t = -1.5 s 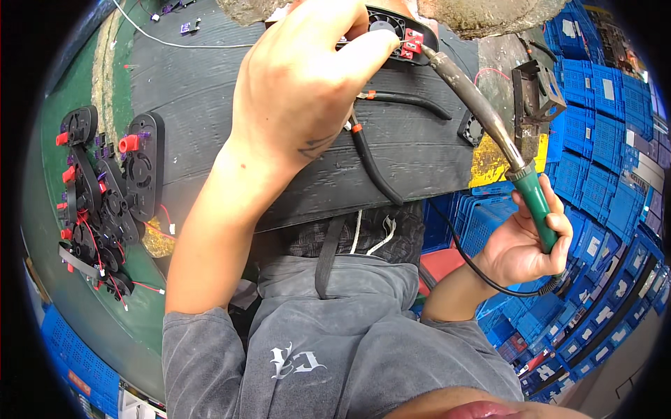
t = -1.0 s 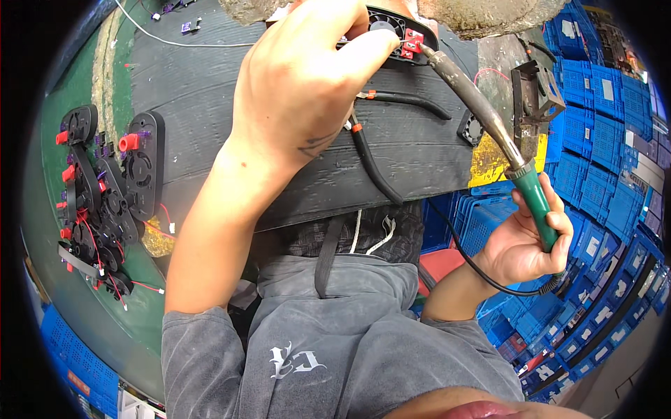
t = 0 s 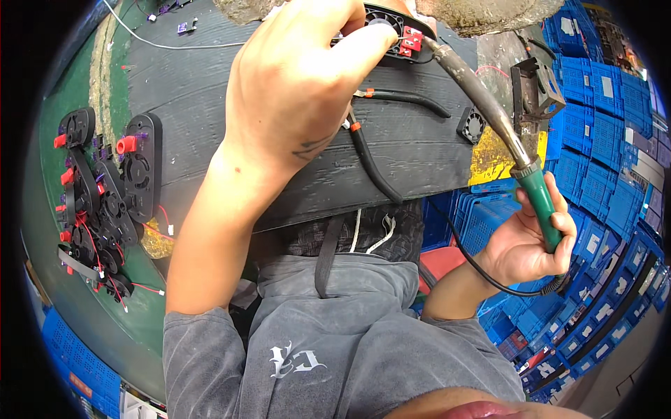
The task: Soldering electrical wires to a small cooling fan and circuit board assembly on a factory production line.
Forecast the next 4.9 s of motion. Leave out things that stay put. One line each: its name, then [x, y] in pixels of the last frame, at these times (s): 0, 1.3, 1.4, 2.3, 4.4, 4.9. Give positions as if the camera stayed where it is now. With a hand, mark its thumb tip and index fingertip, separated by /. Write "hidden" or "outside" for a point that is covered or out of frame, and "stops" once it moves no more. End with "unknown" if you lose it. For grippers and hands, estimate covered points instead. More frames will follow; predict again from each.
silver solder wire: [237, 45] [239, 44] [238, 46] [250, 41] [239, 52] [246, 51]
left hand: [364, 41]/[395, 23] [368, 48]/[394, 25] [366, 47]/[393, 25] [371, 48]/[399, 28] [401, 41]/[425, 31] [409, 44]/[424, 39]

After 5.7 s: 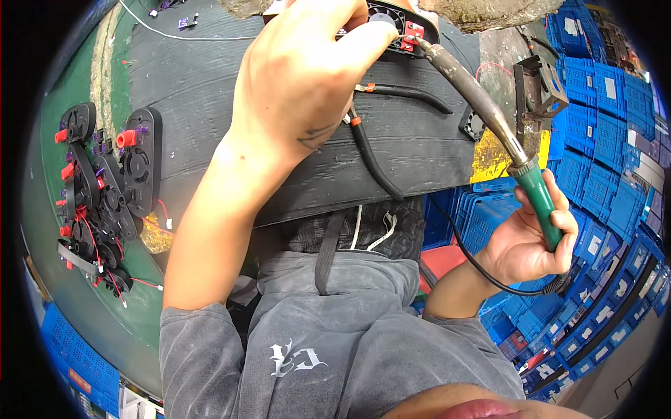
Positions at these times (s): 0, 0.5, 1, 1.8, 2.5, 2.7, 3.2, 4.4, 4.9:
green-handled soldering iron: [508, 144] [510, 143] [507, 141] [536, 132] [511, 152] [514, 154] [507, 150] [497, 138] [507, 158]
silver solder wire: [243, 39] [266, 33] [219, 45] [160, 76] [153, 122] stops
black oval fan and circuit board assembly: [389, 24] [389, 24] [389, 24] [389, 24] [412, 38] [403, 37] [263, 158] hidden hidden
left hand: [399, 39]/[422, 28] [389, 44]/[405, 28] [400, 25]/[415, 15] [317, 14]/outside [356, 43]/outside [342, 47]/outside [221, 189]/[197, 108] unknown
right hand: [573, 244]/[553, 213] [573, 242]/[554, 212] [573, 242]/[554, 212] [574, 220]/[567, 193] [536, 208]/[527, 183] [535, 212]/[529, 188] [533, 206]/[525, 184] [531, 203]/[522, 183] [534, 224]/[528, 200]

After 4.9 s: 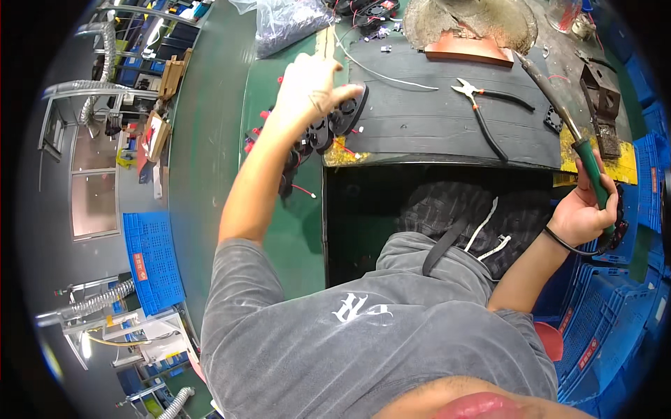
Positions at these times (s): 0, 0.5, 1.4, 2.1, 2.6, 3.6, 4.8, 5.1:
green-handled soldering iron: [574, 132] [581, 156] [606, 190] [605, 176] [593, 168] [591, 140] [585, 131] [568, 91]
silver solder wire: [377, 74] [377, 74] [377, 74] [377, 74] [377, 74] [280, 88] hidden hidden
black oval fan and circuit board assembly: [348, 111] [359, 100] [471, 63] [473, 57] stops
left hand: [355, 86]/[336, 65] [363, 113]/[349, 84] [463, 42]/[470, 51] [449, 60]/[454, 59] [435, 76]/[429, 56] [220, 94]/[245, 89] [93, 335]/[98, 331] [129, 387]/[133, 384]
right hand: [615, 195]/[601, 167] [617, 223]/[605, 195] [622, 270]/[621, 241] [624, 247]/[620, 222] [620, 236]/[614, 210] [623, 203]/[615, 185] [620, 191]/[610, 174] [618, 150]/[604, 134]

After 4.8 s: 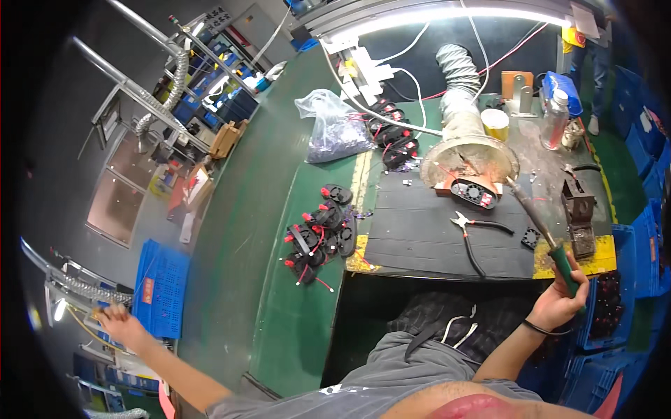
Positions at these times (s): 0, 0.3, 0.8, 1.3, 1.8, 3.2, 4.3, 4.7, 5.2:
green-handled soldering iron: [549, 241] [533, 213] [540, 206] [529, 190] [552, 204] [604, 227] [595, 238] [597, 260] [578, 257]
silver solder wire: hidden hidden [188, 398] [370, 331] [366, 341] [366, 341] [305, 56] [319, 121] [336, 310]
left hand: [99, 312]/[105, 313] [111, 370]/[116, 370] [207, 398]/[218, 414] [347, 392]/[356, 403] [251, 369]/[271, 344] [295, 2]/outside [314, 66]/[317, 87] [319, 131]/[319, 155] [344, 360]/[349, 341]
right hand: [582, 280]/[571, 270] [577, 248]/[562, 240] [583, 239]/[568, 229] [582, 221]/[567, 214] [600, 234]/[587, 230] [642, 267]/[632, 260] [638, 278]/[625, 273] [636, 304]/[625, 299] [622, 291]/[610, 285]

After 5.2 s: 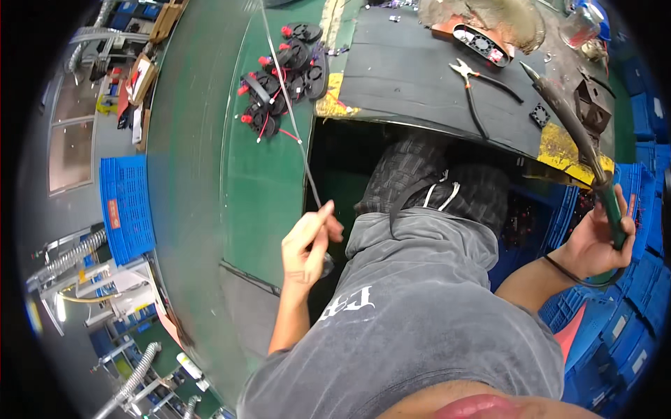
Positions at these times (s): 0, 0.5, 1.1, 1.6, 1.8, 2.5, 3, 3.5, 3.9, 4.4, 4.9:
green-handled soldering iron: [598, 170] [605, 159] [612, 226] [607, 274] [601, 252] [579, 149] [560, 126] stops
silver solder wire: [306, 168] [251, 185] [332, 157] [362, 143] [309, 98] [344, 45] [357, 69] stops
left hand: [324, 233]/[329, 208] [263, 209]/[257, 191] [434, 248]/[433, 242] [470, 230]/[467, 222] [435, 128]/[438, 128] [471, 47]/[463, 53] [470, 65]/[463, 65] stops
right hand: [628, 236]/[623, 222] [637, 231]/[632, 215] [619, 295]/[619, 278] [600, 341]/[606, 321] [603, 317]/[605, 298] [621, 211]/[609, 181] [612, 176]/[593, 149] stops

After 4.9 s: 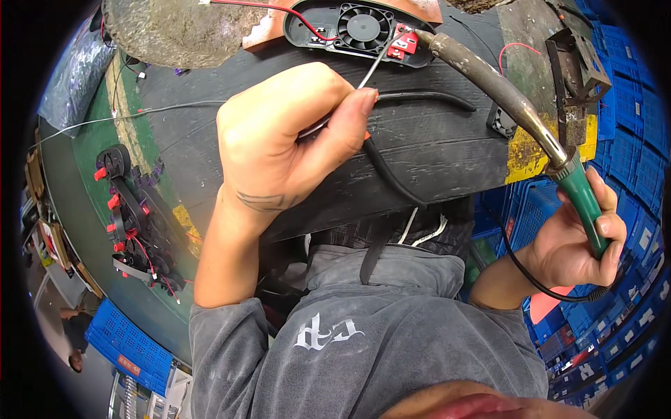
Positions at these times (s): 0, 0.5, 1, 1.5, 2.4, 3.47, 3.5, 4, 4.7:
left hand: [366, 98]/[351, 108] [370, 101]/[354, 109] [379, 99]/[361, 109] [377, 98]/[360, 105] [361, 94]/[349, 107] [375, 105]/[350, 119] [375, 105]/[350, 119] [379, 101]/[354, 114] [372, 99]/[351, 112]
right hand: [619, 253]/[602, 219] [621, 262]/[606, 229] [620, 261]/[603, 224] [621, 264]/[605, 228] [622, 261]/[602, 229] [620, 269]/[599, 240] stops

